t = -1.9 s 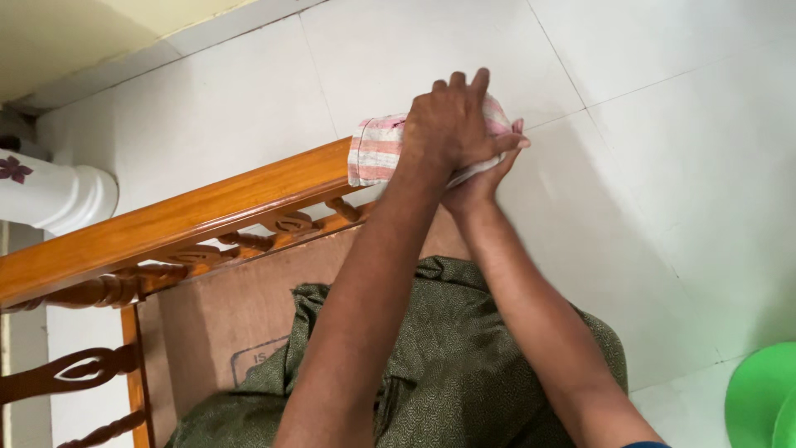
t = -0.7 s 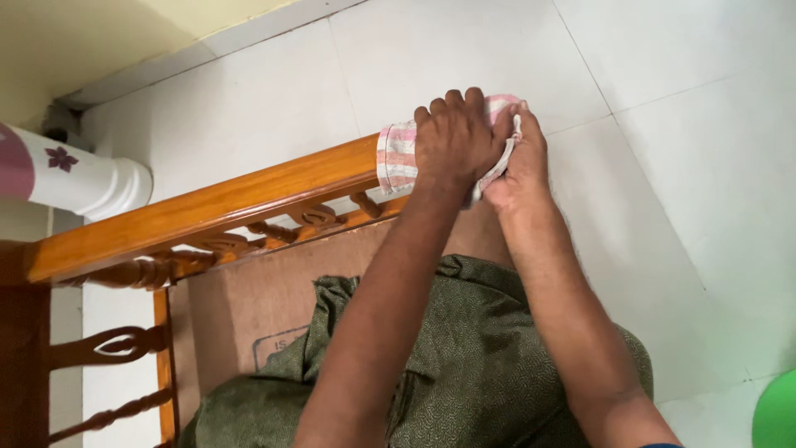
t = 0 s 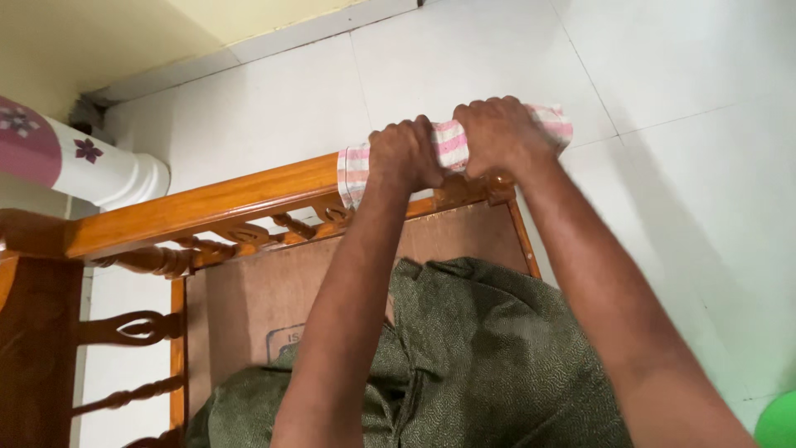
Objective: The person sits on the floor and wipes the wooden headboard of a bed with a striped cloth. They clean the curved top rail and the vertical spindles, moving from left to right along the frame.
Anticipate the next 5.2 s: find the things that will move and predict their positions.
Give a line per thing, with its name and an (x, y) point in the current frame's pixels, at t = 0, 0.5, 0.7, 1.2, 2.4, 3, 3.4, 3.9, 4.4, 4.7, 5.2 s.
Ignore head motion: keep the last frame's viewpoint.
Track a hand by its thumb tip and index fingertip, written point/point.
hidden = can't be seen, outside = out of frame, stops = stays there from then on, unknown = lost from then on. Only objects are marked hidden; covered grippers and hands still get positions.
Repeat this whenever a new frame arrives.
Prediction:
pink and white striped cloth: (450, 147) (463, 144) (471, 142) (464, 151) (441, 156) (422, 157) (437, 157) (439, 154) (435, 176) (355, 198) (209, 239)
left hand: (453, 178)/(415, 140) (453, 178)/(438, 140) (464, 163)/(450, 120) (461, 201)/(440, 137) (430, 179)/(407, 130) (406, 189)/(383, 129) (423, 188)/(414, 166) (422, 171)/(417, 137) (432, 225)/(405, 159) (348, 227)/(317, 173) (189, 249)/(173, 220)
right hand: (481, 176)/(470, 131) (486, 175)/(470, 134) (488, 158)/(474, 115) (466, 194)/(469, 131) (456, 166)/(441, 127) (443, 195)/(421, 131) (457, 189)/(446, 163) (456, 179)/(446, 137) (429, 217)/(440, 150) (364, 227)/(350, 168) (219, 277)/(169, 224)

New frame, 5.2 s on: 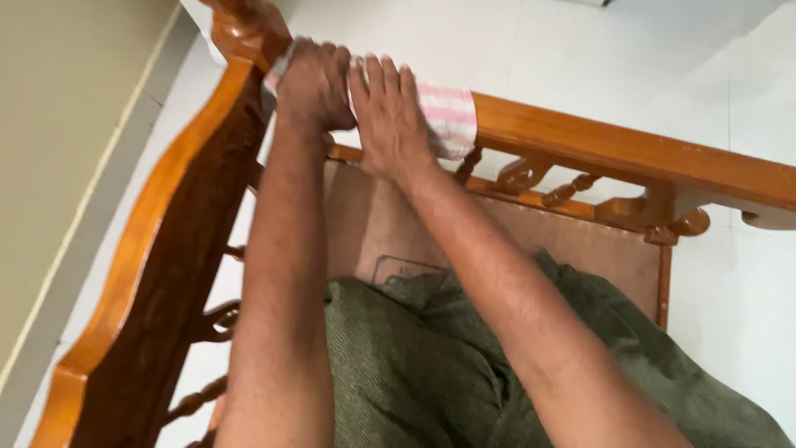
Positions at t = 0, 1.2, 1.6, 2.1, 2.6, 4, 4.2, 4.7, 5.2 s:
pink and white striped cloth: (373, 102) (776, 150) (740, 162) (705, 172) (688, 180) (637, 218) (632, 217) (635, 218) (585, 197)
left hand: (345, 104)/(343, 67) (732, 191)/(768, 117) (719, 193)/(758, 130) (673, 204)/(688, 148) (620, 178)/(608, 167) (598, 208)/(602, 201) (603, 217)/(598, 210) (599, 211)/(599, 190) (550, 200)/(541, 186)
right hand: (367, 143)/(358, 66) (758, 188)/(780, 135) (712, 192)/(780, 157) outside (713, 203)/(722, 198) (618, 233)/(629, 219) (630, 224)/(637, 218) (603, 221)/(612, 216) (574, 213)/(592, 192)

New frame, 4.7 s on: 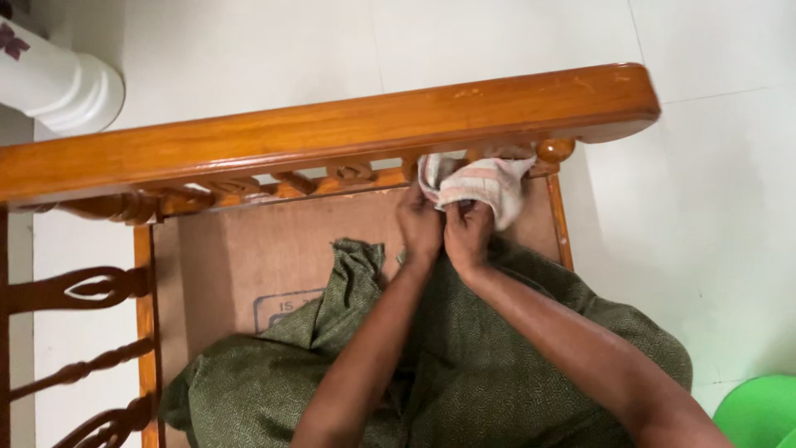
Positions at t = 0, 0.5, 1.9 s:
pink and white striped cloth: (475, 182) (409, 185) (418, 165)
left hand: (439, 188)/(434, 163) (375, 202)/(365, 187) (401, 192)/(401, 180)
right hand: (448, 194)/(457, 184) (403, 206)/(417, 175) (426, 187)/(426, 181)

